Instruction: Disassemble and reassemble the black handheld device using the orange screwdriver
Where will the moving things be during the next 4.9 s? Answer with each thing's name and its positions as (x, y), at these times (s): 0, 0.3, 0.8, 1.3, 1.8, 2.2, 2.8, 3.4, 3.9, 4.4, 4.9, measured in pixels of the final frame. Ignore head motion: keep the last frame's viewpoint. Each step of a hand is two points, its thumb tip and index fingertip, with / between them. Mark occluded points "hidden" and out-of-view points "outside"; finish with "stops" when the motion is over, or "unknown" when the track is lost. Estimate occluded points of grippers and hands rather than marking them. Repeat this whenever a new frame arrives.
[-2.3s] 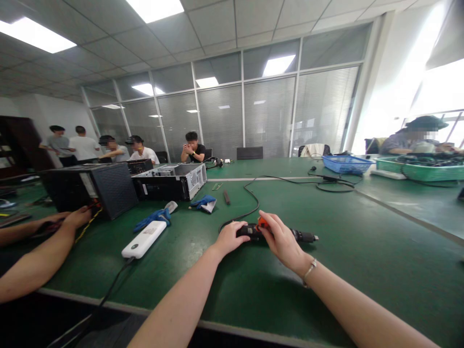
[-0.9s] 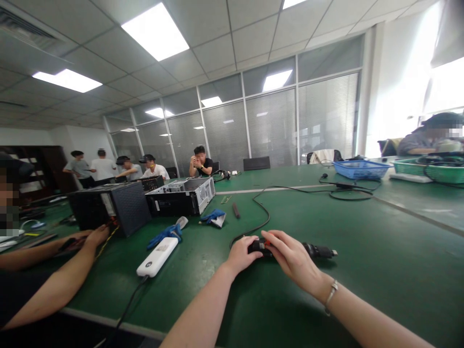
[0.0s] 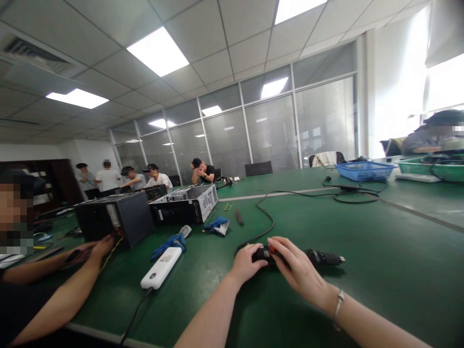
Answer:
orange-handled screwdriver: (272, 249) (272, 248) (275, 249) (270, 246) (274, 240) (272, 242) (272, 241) (283, 233) (278, 237) stops
right hand: (278, 257)/(267, 241) (279, 256)/(269, 239) (278, 254)/(269, 237) (274, 253)/(262, 238) (277, 249)/(271, 230) (275, 250)/(268, 231) (277, 250)/(268, 232) (285, 241)/(284, 222) (282, 245)/(276, 227) (281, 244)/(275, 226) (280, 244)/(270, 228)

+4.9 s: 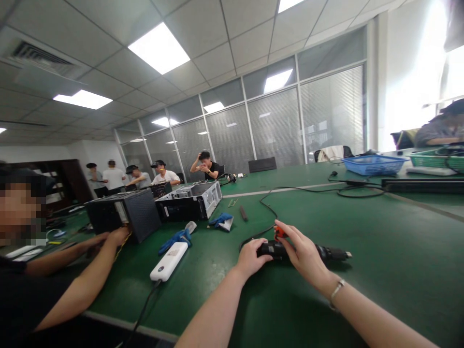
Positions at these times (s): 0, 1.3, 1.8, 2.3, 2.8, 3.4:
orange-handled screwdriver: (279, 232) (279, 230) (279, 229) (281, 231) (279, 233) (263, 226)
left hand: (273, 261)/(270, 243) (269, 255)/(269, 239) (269, 254)/(269, 239) (270, 257)/(269, 241) (270, 259)/(262, 237) (271, 258)/(264, 239)
right hand: (284, 239)/(274, 222) (283, 237)/(274, 219) (281, 238)/(275, 218) (282, 238)/(275, 220) (283, 238)/(275, 219) (265, 233)/(259, 215)

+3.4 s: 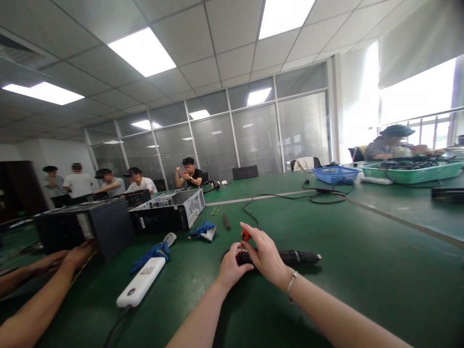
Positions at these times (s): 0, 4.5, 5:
orange-handled screwdriver: (245, 237) (234, 243) (234, 244)
left hand: (253, 269)/(246, 249) (244, 259)/(248, 254) (244, 262)/(249, 254)
right hand: (247, 243)/(241, 225) (238, 256)/(226, 246) (240, 256)/(225, 244)

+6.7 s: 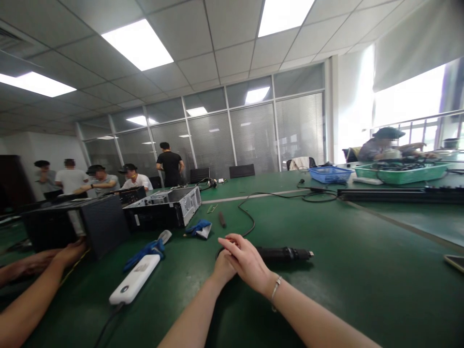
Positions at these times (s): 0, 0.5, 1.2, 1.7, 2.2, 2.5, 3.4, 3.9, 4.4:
orange-handled screwdriver: hidden hidden hidden (246, 287) (261, 285) stops
black corded handheld device: (268, 255) (269, 255) (269, 254) (269, 255) (269, 255) (268, 257) (270, 255) (280, 244) (319, 234)
right hand: (232, 253)/(220, 240) (234, 252)/(220, 241) (235, 252)/(222, 241) (251, 299)/(234, 283) (271, 250)/(269, 244) (276, 263)/(269, 249) (275, 261)/(269, 248) (285, 250)/(281, 239) (322, 238)/(322, 230)

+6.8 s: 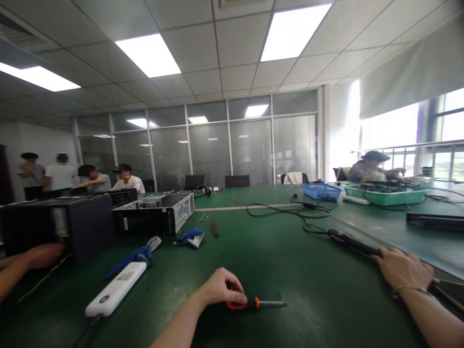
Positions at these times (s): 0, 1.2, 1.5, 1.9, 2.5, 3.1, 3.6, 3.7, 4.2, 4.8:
black plastic casing half: hidden hidden hidden (355, 244) (340, 244) (341, 250) (335, 246) (328, 244) (282, 245) (254, 263)
left hand: (248, 304)/(245, 298) (248, 297)/(244, 297) (248, 298)/(245, 298) (248, 296)/(244, 297) (248, 295)/(244, 296) (248, 297)/(244, 298) (240, 266)/(242, 289) (235, 258)/(238, 279) (224, 248)/(227, 262) (233, 272)/(230, 254)
right hand: (377, 252)/(380, 258) (371, 253)/(368, 253) (373, 258)/(371, 256) (366, 246)/(371, 243) (354, 255)/(354, 246) (358, 261)/(350, 251) (349, 256)/(342, 249) (341, 254)/(335, 248) (294, 252)/(288, 244) (271, 267)/(262, 257)

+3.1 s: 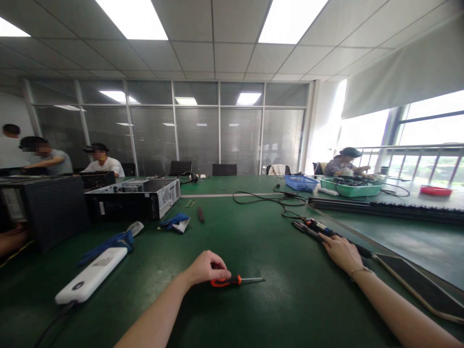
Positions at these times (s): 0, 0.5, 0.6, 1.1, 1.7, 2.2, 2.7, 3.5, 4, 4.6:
black corded handheld device: (336, 238) (336, 238) (336, 238) (336, 238) (336, 238) (336, 238) (336, 238) (336, 237) (330, 235) (302, 230)
black plastic casing half: (312, 233) (308, 230) (303, 229) (263, 229) (237, 246) (238, 262) (241, 261) stops
left hand: (231, 277)/(227, 277) (225, 249)/(225, 269) (220, 242)/(222, 261) (210, 233)/(212, 246) (218, 255)/(215, 238) (225, 273)/(223, 260) stops
right hand: (325, 242)/(319, 234) (318, 238)/(314, 232) (312, 236)/(308, 231) (273, 235)/(269, 229) (253, 249)/(245, 240) (259, 265)/(251, 256) (268, 232)/(267, 231) (340, 241)/(342, 236) (333, 239)/(338, 236) (308, 236)/(306, 229)

